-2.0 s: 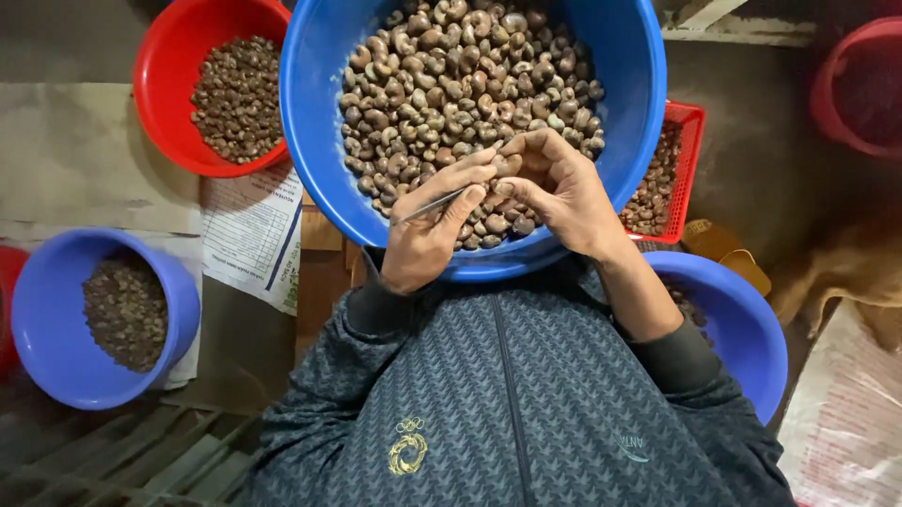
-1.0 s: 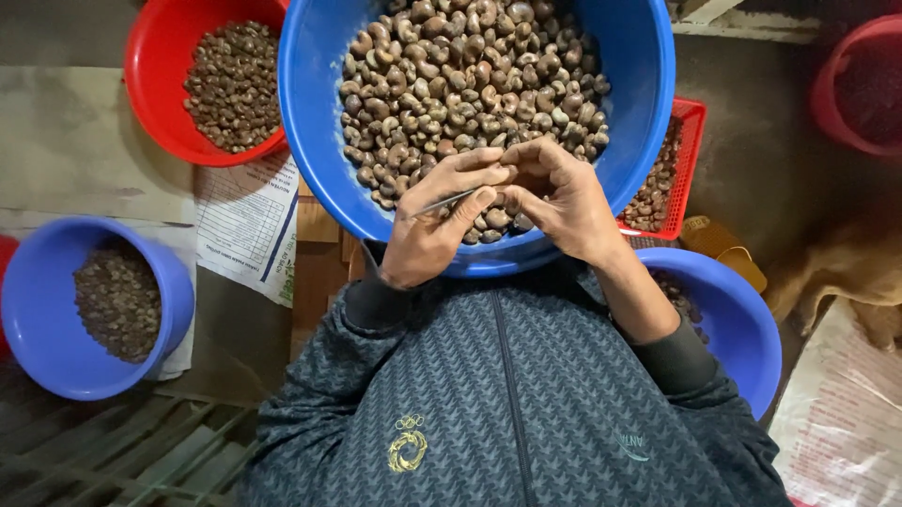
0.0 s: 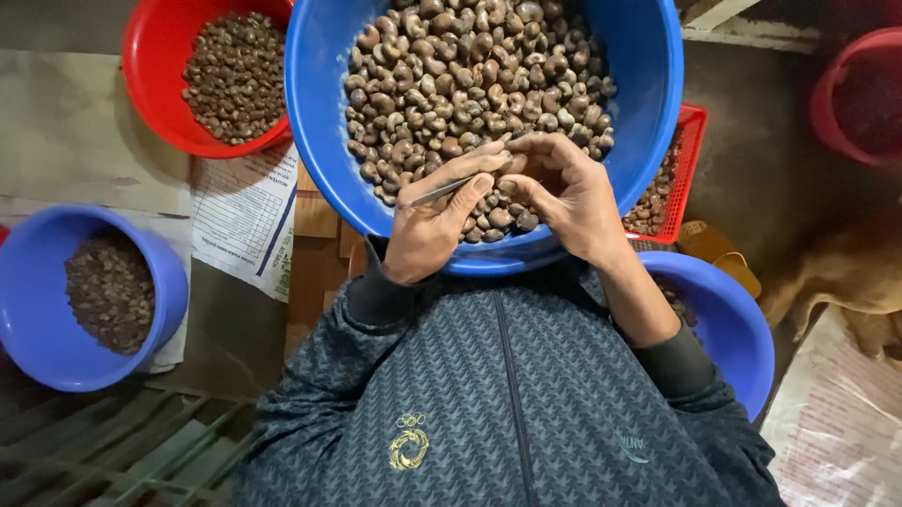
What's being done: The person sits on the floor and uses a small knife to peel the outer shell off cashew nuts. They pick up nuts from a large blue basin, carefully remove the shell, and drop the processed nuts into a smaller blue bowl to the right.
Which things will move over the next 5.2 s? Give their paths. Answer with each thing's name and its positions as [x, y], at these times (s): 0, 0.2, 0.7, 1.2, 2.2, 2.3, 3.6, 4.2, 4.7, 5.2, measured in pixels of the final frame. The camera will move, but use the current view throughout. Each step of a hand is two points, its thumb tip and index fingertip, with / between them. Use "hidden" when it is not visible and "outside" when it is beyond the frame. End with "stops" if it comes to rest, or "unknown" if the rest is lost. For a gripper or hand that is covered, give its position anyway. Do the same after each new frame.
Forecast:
small metal knife: [445, 189] [437, 182] [447, 191] [449, 193] [447, 197] [444, 194] [442, 188] [458, 210] [442, 200] [430, 192]
left hand: [495, 178]/[507, 158] [479, 172]/[490, 156] [495, 180]/[505, 162] [491, 181]/[499, 160] [497, 186]/[506, 164] [492, 182]/[502, 163] [492, 183]/[503, 169] [484, 202]/[500, 186] [474, 185]/[484, 165] [472, 172]/[483, 158]
right hand: [498, 181]/[510, 146] [497, 186]/[507, 150] [500, 179]/[501, 158] [506, 181]/[500, 146] [510, 186]/[508, 146] [508, 187]/[509, 149] [675, 303]/[642, 267] [555, 182]/[551, 170] [553, 201]/[557, 177] [499, 180]/[497, 155]

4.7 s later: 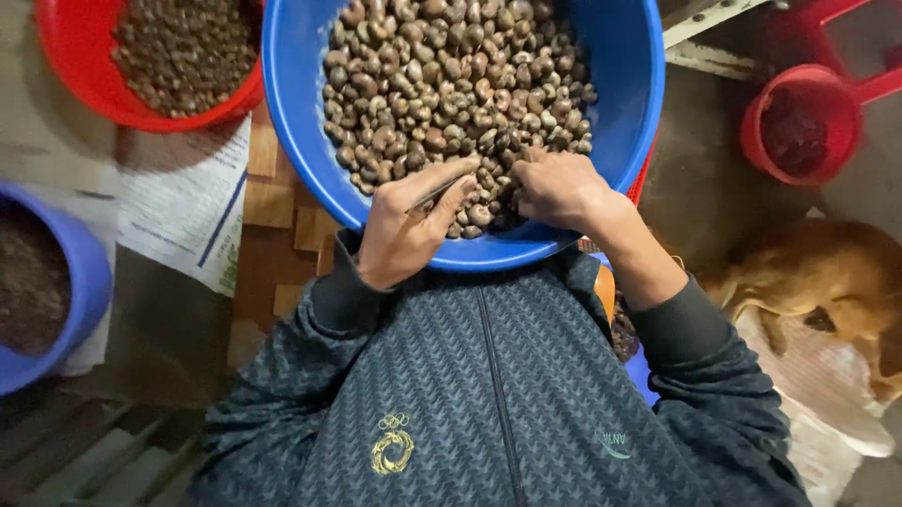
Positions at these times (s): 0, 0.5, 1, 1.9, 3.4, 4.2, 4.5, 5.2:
brown cashew nut: hidden [481, 165] [491, 167] [490, 170] [494, 166] [498, 166] [501, 166] [510, 173]
left hand: [471, 179]/[482, 160] [470, 166]/[482, 153] [472, 178]/[485, 161] [474, 182]/[486, 166] [484, 194]/[493, 173] [481, 194]/[489, 177] [478, 189]/[488, 171] [483, 193]/[492, 178]
right hand: [527, 203]/[531, 180] [487, 177]/[486, 152] [492, 184]/[490, 142] [487, 193]/[492, 154] [499, 182]/[491, 148] [519, 181]/[499, 148] [525, 182]/[507, 143] [535, 166]/[506, 146]

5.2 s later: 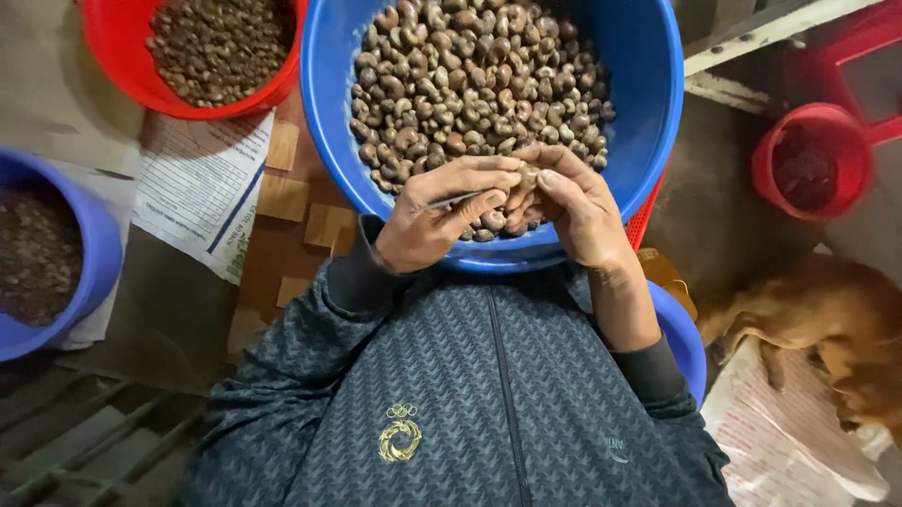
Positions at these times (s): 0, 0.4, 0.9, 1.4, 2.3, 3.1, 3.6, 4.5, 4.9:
small metal knife: [459, 197] [454, 190] [454, 185] [438, 182] [443, 179] [457, 191] stops
left hand: [503, 193]/[513, 180] [498, 199]/[506, 172] [497, 180]/[511, 167] [487, 164]/[501, 153] [499, 162]/[510, 149] [508, 171]/[522, 154] [516, 182]/[531, 162] [515, 187]/[527, 168] [515, 186]/[524, 168]
right hand: [550, 173]/[523, 152] [665, 235]/[650, 230] [637, 281]/[653, 273] [496, 233]/[502, 218] [495, 227]/[503, 216] [547, 156]/[531, 142] [527, 180]/[529, 135] [517, 191]/[525, 145] [534, 185]/[525, 144]

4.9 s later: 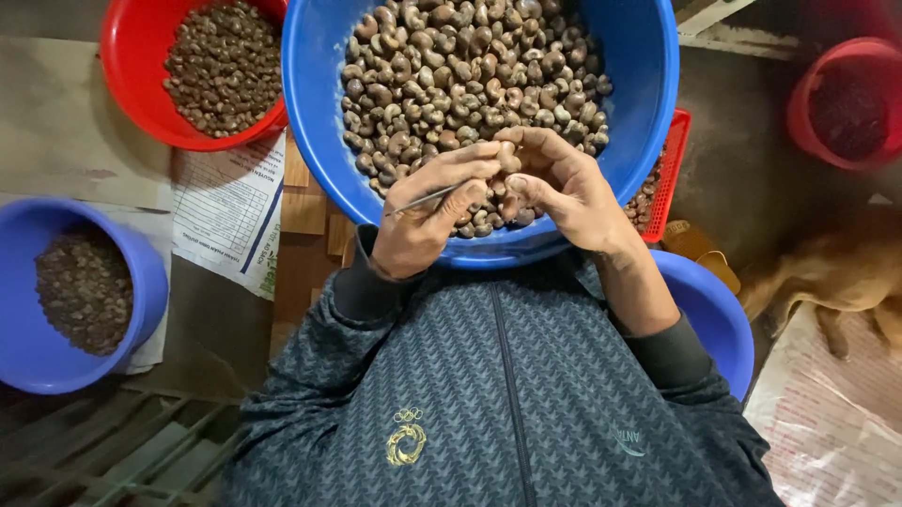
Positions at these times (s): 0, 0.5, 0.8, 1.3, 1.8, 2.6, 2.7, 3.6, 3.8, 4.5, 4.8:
right hand: [519, 179]/[506, 138] [517, 183]/[502, 134] [512, 184]/[498, 141] [509, 181]/[496, 149] [507, 181]/[501, 147] [504, 185]/[498, 165] [503, 191]/[496, 170] [513, 185]/[501, 161] [514, 187]/[508, 153] [517, 186]/[509, 140] [520, 187]/[513, 143]

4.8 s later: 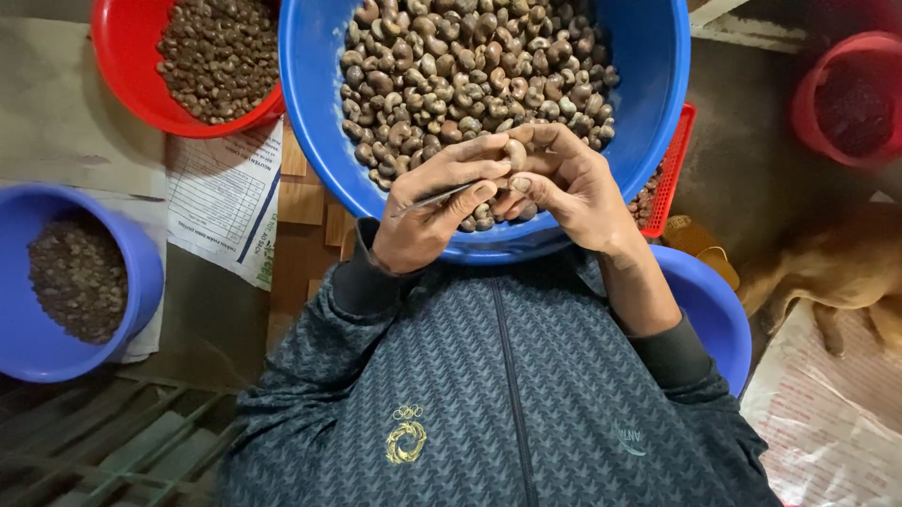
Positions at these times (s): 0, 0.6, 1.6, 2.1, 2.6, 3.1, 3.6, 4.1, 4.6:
small metal knife: [443, 196] [428, 193] [431, 191] [427, 183] [423, 179] [432, 176] [432, 178] [438, 179] [436, 185]
left hand: [487, 183]/[497, 158] [485, 180]/[496, 162] [484, 183]/[496, 162] [479, 170]/[489, 153] [477, 171]/[493, 158] [471, 172]/[496, 150] [474, 171]/[499, 149] [486, 175]/[502, 155] [491, 176]/[504, 158]
right hand: [521, 179]/[514, 133] [525, 174]/[509, 133] [538, 163]/[510, 132] [525, 176]/[511, 134] [516, 186]/[507, 139] [512, 188]/[506, 150] [511, 185]/[507, 151] [507, 186]/[508, 151] [511, 179]/[514, 152]

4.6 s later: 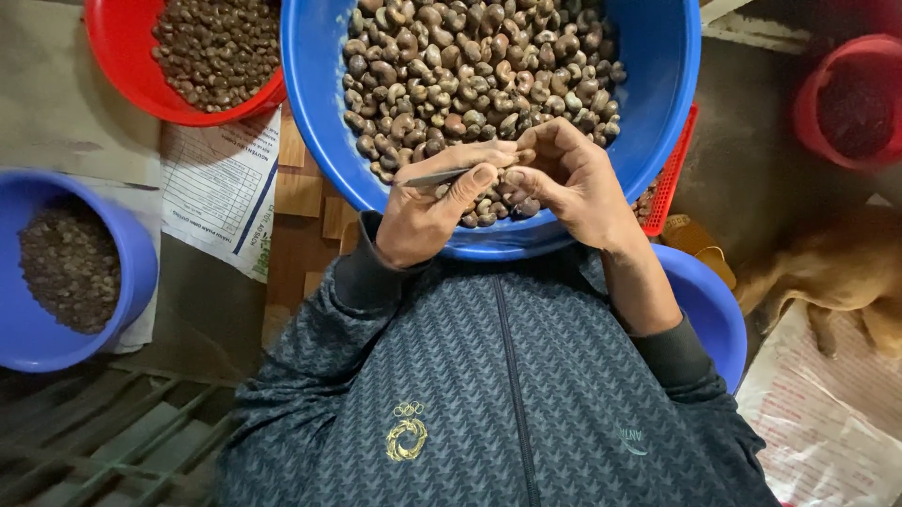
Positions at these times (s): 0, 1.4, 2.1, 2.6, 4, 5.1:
small metal knife: [441, 177] [425, 169] [431, 156] [425, 159] [430, 165] [435, 169]
left hand: [498, 170]/[511, 151] [474, 165]/[483, 143] [479, 158]/[485, 130] [469, 149]/[480, 140] [492, 159]/[503, 141] [489, 160]/[500, 142]
right hand: [516, 173]/[519, 146] [643, 257]/[652, 257] [667, 157]/[660, 129] [530, 188]/[535, 163] [505, 156]/[512, 124] [498, 173]/[510, 124]

